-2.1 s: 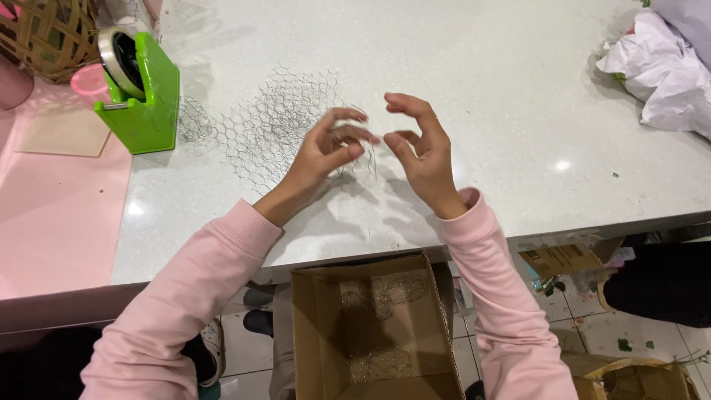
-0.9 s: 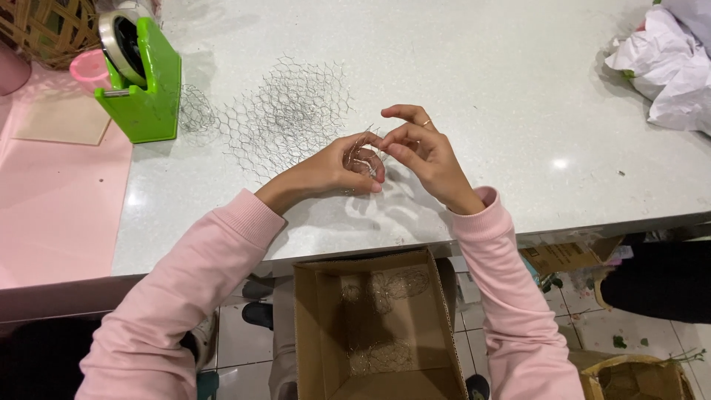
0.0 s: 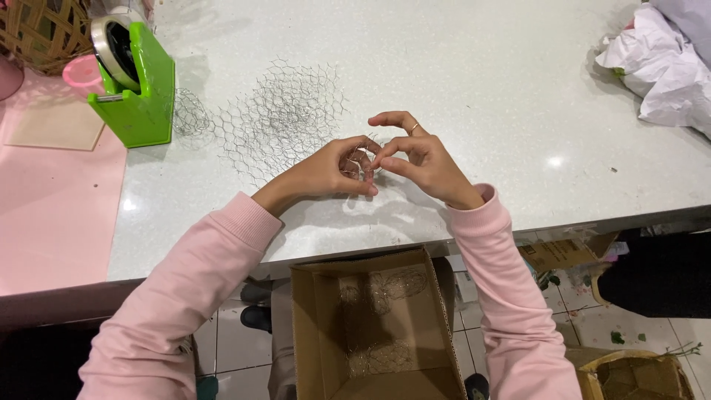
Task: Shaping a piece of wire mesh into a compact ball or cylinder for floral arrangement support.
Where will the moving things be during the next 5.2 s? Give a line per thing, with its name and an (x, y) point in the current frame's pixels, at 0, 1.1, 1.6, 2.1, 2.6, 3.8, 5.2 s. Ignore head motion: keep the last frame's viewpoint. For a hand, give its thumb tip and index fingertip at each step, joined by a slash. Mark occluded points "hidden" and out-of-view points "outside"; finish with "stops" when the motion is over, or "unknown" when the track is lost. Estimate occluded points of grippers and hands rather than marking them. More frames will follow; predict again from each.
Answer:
left hand: (377, 197)/(387, 158) (380, 192)/(383, 154) (385, 178)/(364, 127) (392, 184)/(362, 127) (387, 174)/(368, 118) (387, 198)/(389, 131) (376, 190)/(390, 150)
right hand: (382, 164)/(374, 163) (380, 158)/(371, 163) (377, 141)/(385, 136) (389, 134)/(387, 135) (385, 138)/(394, 130) (389, 134)/(394, 130) (388, 150)/(379, 152)

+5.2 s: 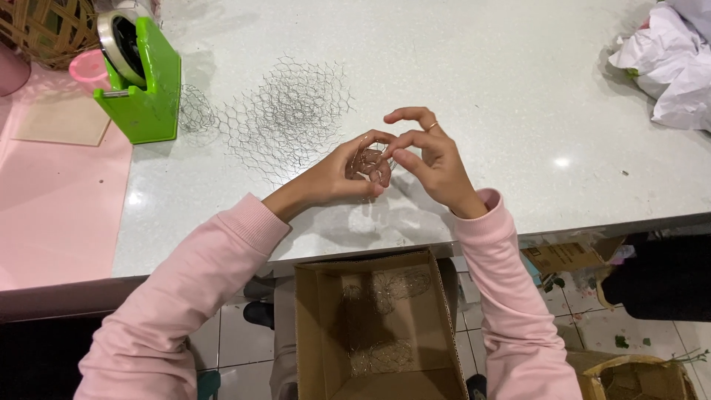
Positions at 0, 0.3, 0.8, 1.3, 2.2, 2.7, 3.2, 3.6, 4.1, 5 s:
small curled piece of wire mesh: (374, 167) (372, 172) (373, 176) (376, 167) (376, 158) (375, 152) (378, 148) (393, 140) (376, 139) (379, 151)
left hand: (384, 191)/(398, 150) (377, 195)/(403, 157) (370, 200)/(396, 163) (378, 190)/(392, 148) (377, 181)/(388, 139) (380, 173)/(385, 126) (374, 179)/(377, 127) (374, 147)/(362, 94) (361, 126)/(367, 117) (369, 155)/(373, 138)
right hand: (396, 151)/(387, 153) (389, 163)/(381, 175) (387, 174)/(385, 183) (388, 166)/(382, 169) (388, 159)/(378, 160) (391, 158)/(384, 154) (393, 152)/(393, 142) (382, 160)/(387, 116) (391, 163)/(387, 116) (391, 167)/(389, 149)

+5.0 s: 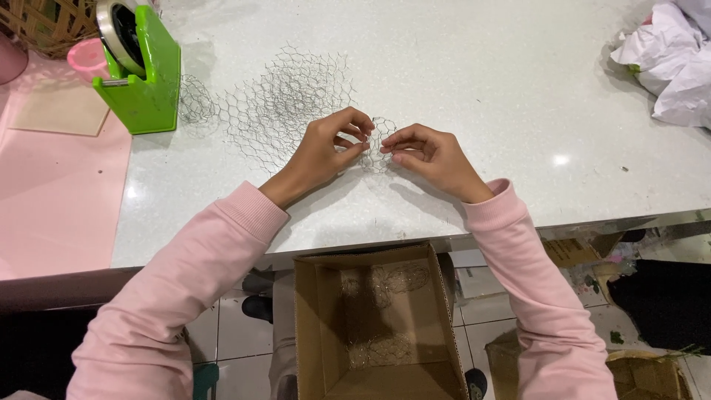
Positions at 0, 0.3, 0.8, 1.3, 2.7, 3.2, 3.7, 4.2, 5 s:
small curled piece of wire mesh: (378, 144) (379, 146) (383, 143) (380, 147) (392, 148) (387, 135) (388, 149) (388, 147) (379, 118)
left hand: (367, 148)/(372, 131) (361, 149)/(367, 133) (367, 147)/(372, 129) (370, 146)/(371, 131) (389, 163)/(381, 142) (382, 153)/(376, 137) (379, 166)/(374, 149) (377, 163)/(372, 145) (375, 141)/(359, 121)
right hand: (390, 161)/(388, 142) (390, 161)/(391, 144) (396, 158)/(395, 140) (391, 160)/(391, 144) (401, 160)/(396, 143) (394, 153)/(406, 128) (395, 165)/(401, 149) (395, 162)/(403, 148) (400, 151)/(403, 139)

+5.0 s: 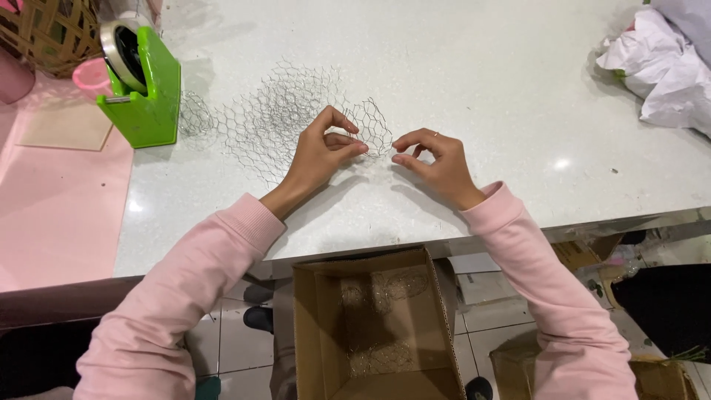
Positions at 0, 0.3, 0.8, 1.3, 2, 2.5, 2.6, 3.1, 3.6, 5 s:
small curled piece of wire mesh: (370, 129) (368, 128) (372, 135) (369, 161) (365, 149) (363, 145) (363, 146) (363, 143) (369, 140) (374, 147)
left hand: (367, 151)/(352, 131) (371, 150)/(352, 131) (364, 131)/(352, 128) (393, 196)/(394, 142) (378, 172)/(360, 144) (371, 168)/(356, 144) (372, 169)/(356, 143) (371, 163)/(360, 129) (381, 160)/(364, 131) (371, 151)/(370, 150)
right hand: (392, 159)/(394, 148) (385, 155)/(390, 150) (388, 154)/(390, 126) (384, 164)/(383, 146) (379, 157)/(382, 142) (380, 158)/(386, 159) (380, 157)/(386, 158) (379, 158)/(385, 148) (385, 152)/(394, 147) (380, 158)/(392, 160)

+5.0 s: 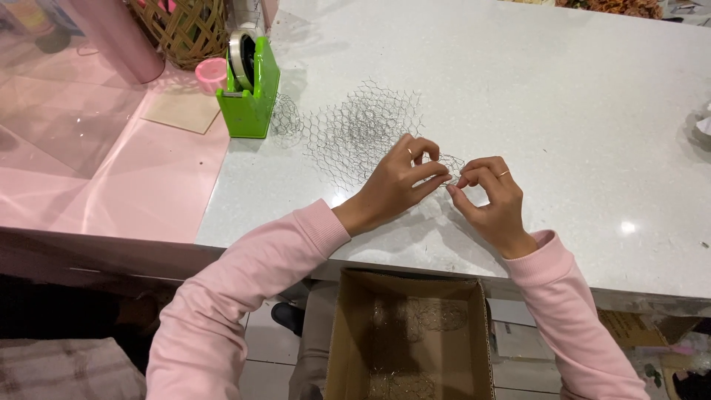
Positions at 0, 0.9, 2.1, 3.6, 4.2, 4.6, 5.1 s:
small curled piece of wire mesh: (447, 171) (446, 174) (461, 194) (453, 189) (456, 183) (458, 169) (460, 164)
left hand: (444, 175)/(444, 174) (441, 177)/(440, 180) (453, 187)/(452, 181) (437, 184)/(440, 186) (454, 193)/(444, 175) (452, 201)/(442, 185) (439, 180)/(443, 160)
right hand: (449, 183)/(462, 187) (447, 185)/(459, 186) (475, 178)/(471, 168) (441, 208)/(462, 171) (440, 197)/(467, 177) (468, 189)/(485, 160) (471, 172)/(484, 161)

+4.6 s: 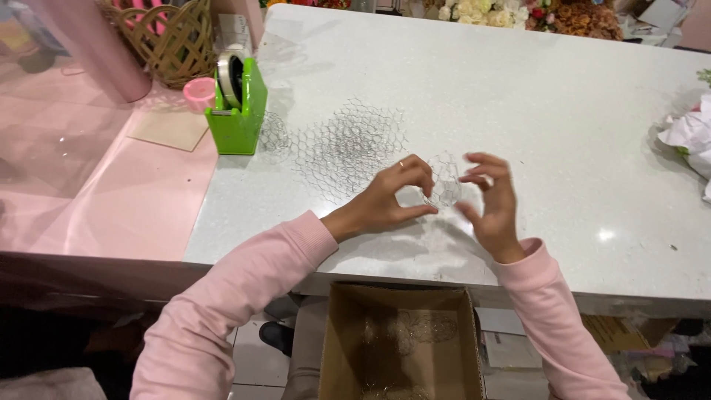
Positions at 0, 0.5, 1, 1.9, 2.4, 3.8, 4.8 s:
small curled piece of wire mesh: (443, 181) (445, 176) (429, 187) (437, 186) (436, 189) (448, 163) (451, 162)
left hand: (438, 211)/(428, 197) (425, 192)/(428, 172) (417, 190)/(415, 187) (428, 182)/(427, 181) (429, 186)/(429, 183) (422, 175)/(423, 158) (421, 178)/(422, 162)
right hand: (453, 200)/(468, 172) (455, 184)/(467, 173) (438, 198)/(445, 183) (460, 175)/(447, 167) (446, 181)/(439, 182) (446, 183)/(453, 151) (452, 178)/(453, 154)

